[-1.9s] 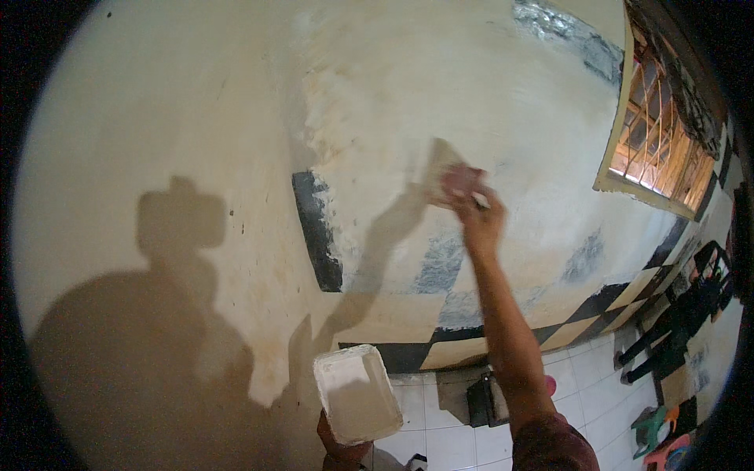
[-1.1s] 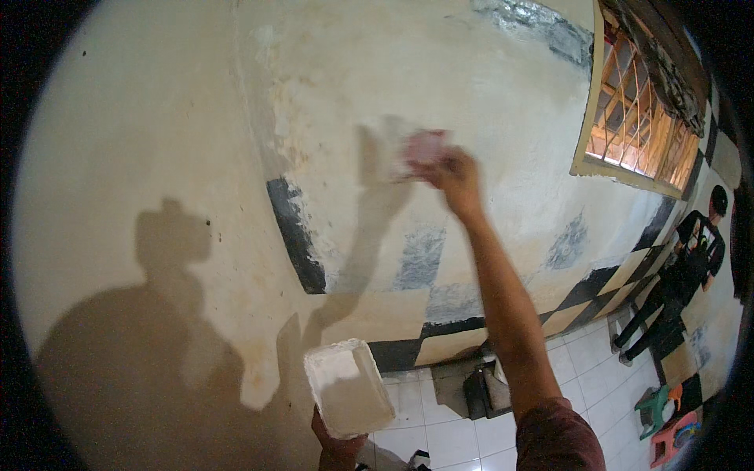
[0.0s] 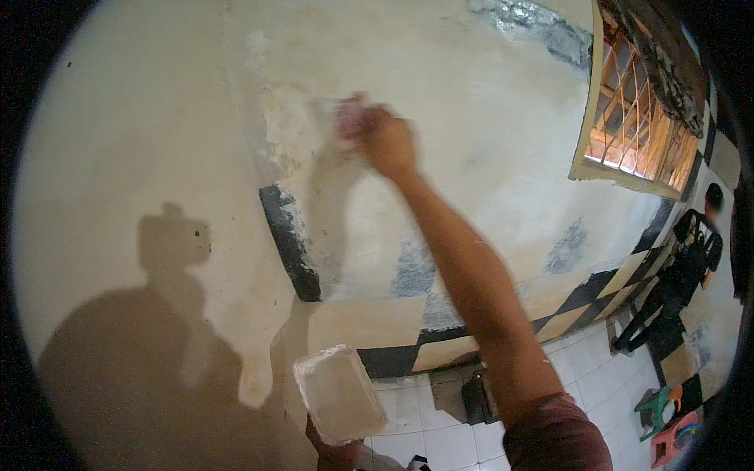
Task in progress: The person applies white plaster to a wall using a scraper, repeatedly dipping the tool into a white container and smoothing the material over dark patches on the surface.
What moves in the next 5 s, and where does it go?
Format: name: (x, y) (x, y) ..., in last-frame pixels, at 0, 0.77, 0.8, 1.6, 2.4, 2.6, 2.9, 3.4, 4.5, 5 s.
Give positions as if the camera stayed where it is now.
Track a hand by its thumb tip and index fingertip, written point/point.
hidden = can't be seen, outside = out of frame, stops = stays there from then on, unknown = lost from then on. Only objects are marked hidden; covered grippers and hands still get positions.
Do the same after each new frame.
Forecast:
red plastic scraper: (348, 120) (351, 90) (396, 89) (459, 212) (405, 248) (436, 159) (424, 263) (427, 176) (441, 171) (415, 249)
white rectangular plaster container: (339, 394) (337, 396) (342, 395) (352, 403) (350, 409) (358, 409) (361, 420) (357, 424) (356, 417) (361, 419)
left hand: (310, 408)/(327, 388) (311, 406)/(331, 386) (312, 406)/(331, 385) (329, 415)/(343, 397) (323, 418)/(341, 400) (327, 420)/(346, 403) (330, 432)/(349, 417) stops
right hand: (371, 132)/(376, 120) (374, 104)/(388, 92) (416, 102)/(425, 95) (457, 224)/(462, 212) (425, 264)/(420, 243) (432, 199)/(437, 184) (423, 289)/(429, 280) (426, 212)/(436, 195) (458, 185)/(466, 188) (436, 251)/(431, 246)

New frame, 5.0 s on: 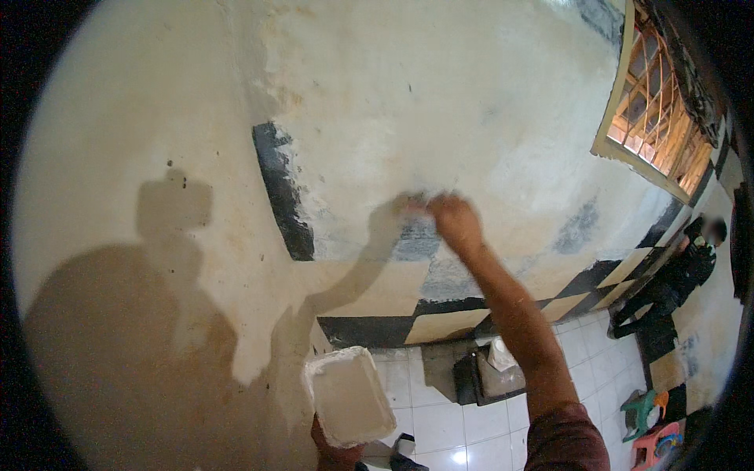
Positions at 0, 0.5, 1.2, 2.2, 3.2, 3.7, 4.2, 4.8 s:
red plastic scraper: (419, 207) (295, 113) (310, 12) (429, 96) (463, 139) (464, 207) (459, 260) (431, 227)
white rectangular plaster container: (349, 397) (330, 394) (321, 385) (319, 388) (339, 399) (336, 404) (333, 408) (342, 406)
left hand: (318, 410)/(335, 391) (299, 411)/(316, 388) (284, 404)/(305, 377) (296, 401)/(308, 379) (308, 408)/(329, 389) (310, 413)/(326, 395) stops
right hand: (443, 212)/(438, 206) (317, 123)/(325, 115) (329, 14)/(344, 7) (438, 114)/(441, 111) (462, 156)/(462, 155) (459, 227)/(460, 222) (442, 268)/(445, 266) (406, 245)/(409, 239)

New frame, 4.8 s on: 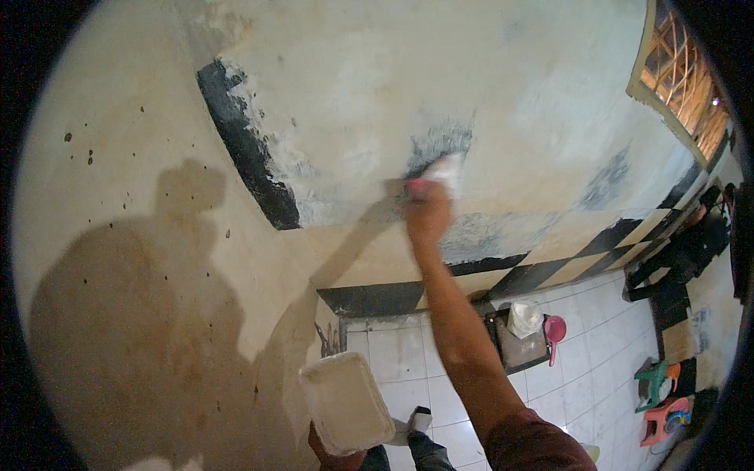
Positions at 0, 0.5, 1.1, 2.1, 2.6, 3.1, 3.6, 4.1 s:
red plastic scraper: (437, 178) (448, 233) (378, 161) (431, 205) (436, 236) (387, 159) (396, 235) (385, 212)
right hand: (408, 201)/(411, 194) (434, 240)/(436, 239) (370, 196)/(366, 177) (397, 226)/(399, 221) (408, 246)/(409, 245) (374, 189)/(369, 179) (394, 254)/(388, 245) (384, 236)/(379, 228)

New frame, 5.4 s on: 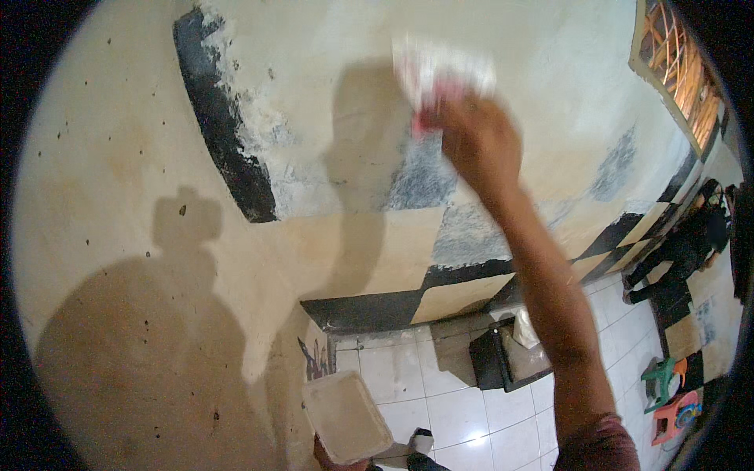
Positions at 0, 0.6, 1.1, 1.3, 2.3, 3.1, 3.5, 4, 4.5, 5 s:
red plastic scraper: (441, 80) (438, 284) (488, 339) (505, 341) (455, 426) (448, 419) (463, 417) (454, 415) (453, 399) (463, 398)
white rectangular plaster container: (346, 417) (357, 416) (397, 446) (412, 458) (409, 413) (445, 401) (441, 401) (448, 392) (430, 381) (426, 379)
left hand: (316, 429)/(334, 412) (331, 430)/(349, 411) (385, 470)/(375, 413) outside/(397, 436) (343, 435)/(397, 388) (375, 409)/(425, 378) (365, 416)/(418, 372) (377, 404)/(428, 370) (366, 396)/(413, 363) (366, 390)/(418, 351)
right hand: (443, 127)/(432, 111) (438, 307)/(443, 304) (495, 353)/(499, 331) (520, 359)/(526, 327) (491, 415)/(476, 404) (472, 406)/(458, 397) (500, 398)/(481, 399) (482, 398)/(466, 390) (491, 382)/(472, 386) (494, 383)/(483, 371)

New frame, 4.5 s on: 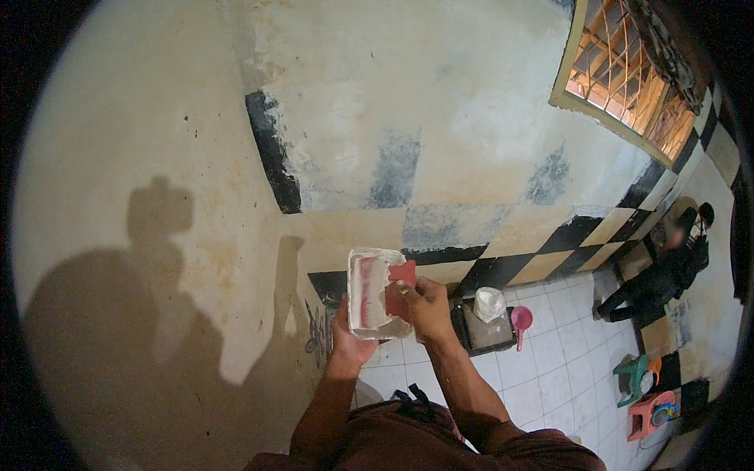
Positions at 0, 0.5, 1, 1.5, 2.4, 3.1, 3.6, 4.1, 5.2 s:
red plastic scraper: (383, 292) (390, 296) (383, 295) (382, 288) (407, 265) (404, 285) (407, 281) stops
left hand: (346, 296)/(371, 284) (346, 290)/(372, 276) (353, 294)/(380, 281) (349, 290)/(379, 282) (342, 289)/(374, 279) (343, 289)/(375, 277) (346, 287)/(378, 275) stops
right hand: (399, 284)/(393, 288) (403, 287)/(402, 286) (396, 285)/(396, 288) (395, 277)/(390, 284) (426, 270)/(421, 268) (422, 290)/(418, 283) (424, 288)/(420, 278) stops

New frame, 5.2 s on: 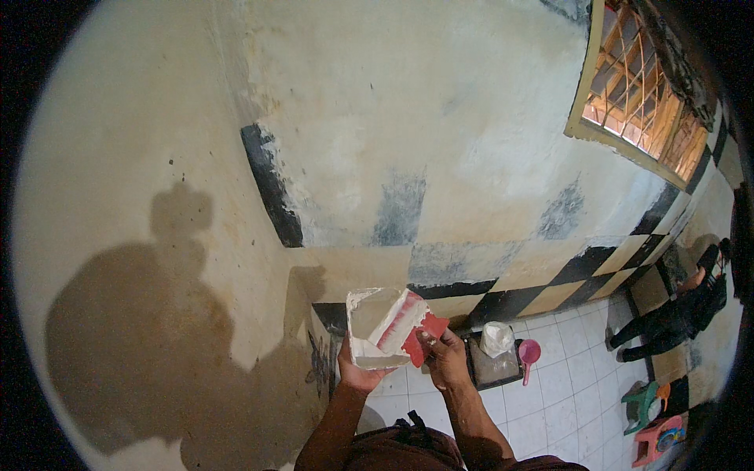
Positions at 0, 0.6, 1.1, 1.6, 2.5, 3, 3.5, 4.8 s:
red plastic scraper: (409, 326) (416, 329) (423, 334) (421, 328) (388, 297) (390, 286) (388, 274) (395, 279)
white rectangular plaster container: (379, 329) (386, 332) (391, 337) (383, 337) (339, 342) (339, 349) (335, 354) (333, 367)
left hand: (348, 329)/(383, 318) (355, 332)/(388, 321) (363, 339)/(392, 325) (359, 343)/(380, 330) (320, 348)/(330, 335) (317, 357)/(330, 347) (313, 363)/(327, 350) (310, 380)/(324, 365)
right hand: (424, 336)/(424, 322) (431, 336)/(430, 325) (438, 342)/(436, 331) (433, 338)/(434, 330) (391, 305)/(393, 299) (386, 285)/(385, 284) (390, 281)/(391, 276) (399, 277)/(399, 275)

